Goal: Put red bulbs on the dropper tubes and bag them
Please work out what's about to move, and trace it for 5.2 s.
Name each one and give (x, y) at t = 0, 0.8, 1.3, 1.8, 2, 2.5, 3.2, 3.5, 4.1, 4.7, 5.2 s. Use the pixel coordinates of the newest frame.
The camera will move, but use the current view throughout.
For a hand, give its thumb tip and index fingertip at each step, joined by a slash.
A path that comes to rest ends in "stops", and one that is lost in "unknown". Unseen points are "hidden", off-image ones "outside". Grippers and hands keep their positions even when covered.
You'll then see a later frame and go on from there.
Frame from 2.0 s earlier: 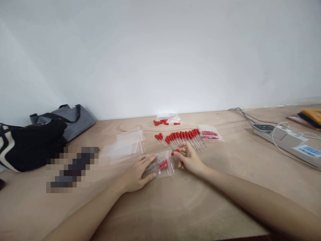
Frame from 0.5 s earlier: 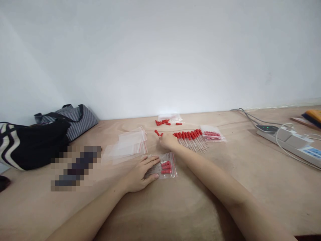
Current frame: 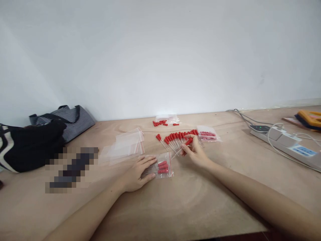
dropper with red bulb: (183, 148) (160, 162) hidden hidden hidden hidden hidden hidden hidden hidden hidden
dropper with red bulb: (161, 142) (161, 142) (161, 142) (160, 142) (159, 142) (179, 139) (177, 152) (178, 152) (165, 158) (160, 161) hidden
right hand: (182, 145)/(185, 138) (165, 158)/(167, 157) (168, 144)/(167, 146) (160, 142)/(160, 139) (158, 142)/(160, 140) (176, 137)/(179, 126) (180, 149)/(181, 149) (179, 150)/(182, 150) (170, 158)/(169, 156) (166, 158)/(164, 162) (180, 161)/(173, 158)

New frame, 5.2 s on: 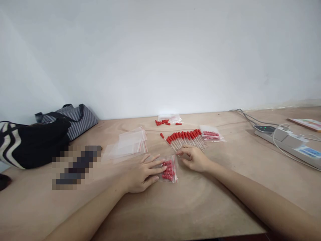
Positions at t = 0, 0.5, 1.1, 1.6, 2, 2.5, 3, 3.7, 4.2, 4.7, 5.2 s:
clear zip bag: (163, 169) (162, 159) (158, 149) (156, 150) (157, 148) (156, 146) (158, 148) stops
left hand: (158, 177)/(168, 169) (149, 158)/(161, 158) (155, 161)/(156, 161) (152, 162)/(151, 163) (151, 160)/(149, 166) (151, 160)/(150, 165) (150, 164)/(152, 161) (151, 159)/(153, 158) (152, 160)/(150, 161) (152, 160)/(151, 161) (150, 159)/(152, 159)
right hand: (184, 160)/(177, 157) (177, 163)/(172, 161) (167, 157)/(169, 157) (154, 159)/(157, 157) (158, 157)/(159, 156) (154, 158)/(154, 157) (174, 157)/(173, 157) (166, 156)/(168, 156) (156, 157)/(158, 157) (158, 157)/(159, 154) (167, 155)/(170, 156)

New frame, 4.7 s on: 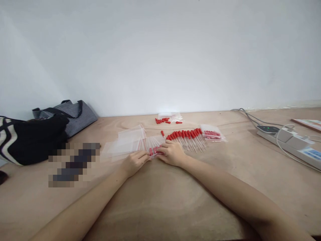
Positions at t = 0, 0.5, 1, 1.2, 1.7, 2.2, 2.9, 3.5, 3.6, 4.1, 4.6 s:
left hand: (151, 159)/(150, 159) (149, 157)/(151, 158) (150, 157)/(151, 159) (153, 155)/(155, 155) (155, 154)/(158, 154) (147, 154)/(152, 152) (151, 153)/(156, 152) (152, 154)/(157, 153) (151, 154)/(156, 153) stops
right hand: (157, 156)/(159, 153) (167, 153)/(169, 155) (166, 154)/(167, 154) (163, 154)/(165, 155) (161, 154)/(164, 156) (168, 151)/(166, 151) (164, 152)/(162, 152) (161, 153)/(161, 154) (162, 152)/(162, 153) (160, 151)/(160, 152) (158, 152)/(157, 152)

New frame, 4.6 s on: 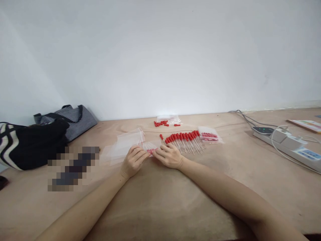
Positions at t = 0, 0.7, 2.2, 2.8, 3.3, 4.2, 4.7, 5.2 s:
clear zip bag: (150, 149) (208, 132) stops
clear zip bag: hidden (130, 145) (147, 146) (157, 150) (153, 158) (152, 161) (156, 164) (158, 165)
dropper with red bulb: (165, 141) (165, 141) (162, 136) (183, 149) (184, 151) (171, 158) (167, 167) (160, 171)
left hand: (147, 156)/(152, 156) (139, 151)/(137, 142) (140, 153)/(141, 151) (151, 158)/(151, 159) (151, 173)/(152, 152) (166, 170)/(163, 151) (156, 174)/(159, 158) (162, 175)/(165, 160)
right hand: (156, 155)/(155, 155) (209, 130)/(205, 129) (160, 133)/(162, 133) (186, 140)/(186, 134) (190, 144)/(191, 142) (178, 153)/(178, 151) (178, 164)/(177, 162) (174, 163)/(173, 163)

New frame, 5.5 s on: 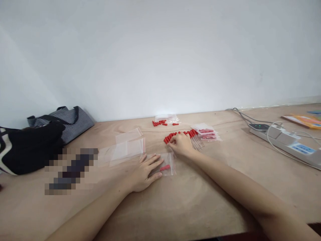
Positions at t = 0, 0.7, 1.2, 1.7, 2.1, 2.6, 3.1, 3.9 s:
dropper with red bulb: (171, 144) (180, 137) (178, 151) (167, 159) (160, 165) hidden hidden hidden
dropper with red bulb: hidden (168, 145) (168, 145) (168, 145) (168, 145) (161, 140) (183, 145) (170, 151)
right hand: (169, 143)/(172, 144) (179, 134)/(183, 123) (184, 146)/(182, 144) (174, 157)/(174, 154) (172, 145)/(168, 143) (159, 138)/(157, 137) (190, 136)/(189, 137) (177, 148)/(179, 146)

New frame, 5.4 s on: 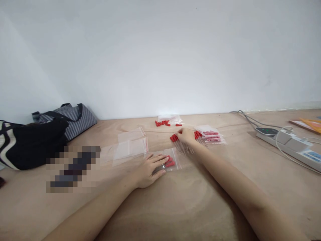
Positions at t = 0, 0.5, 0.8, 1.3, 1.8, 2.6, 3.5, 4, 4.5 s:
dropper with red bulb: (179, 139) (186, 146) (177, 150) (168, 157) hidden hidden hidden hidden hidden
dropper with red bulb: hidden (176, 143) (176, 143) (176, 143) (176, 143) (189, 138) (178, 148) (169, 152) (167, 157)
left hand: (165, 171)/(170, 159) (165, 171)/(167, 153) (165, 171)/(168, 153) (165, 171)/(168, 151) (165, 175)/(169, 158) (164, 178)/(170, 160) (161, 168)/(166, 153) stops
right hand: (177, 133)/(177, 135) (193, 136)/(194, 137) (184, 143)/(187, 144) (171, 149)/(172, 152) (180, 146)/(180, 150) (188, 125)/(187, 127) (181, 140)/(183, 143) (175, 145)/(174, 149) (172, 152)/(172, 153)

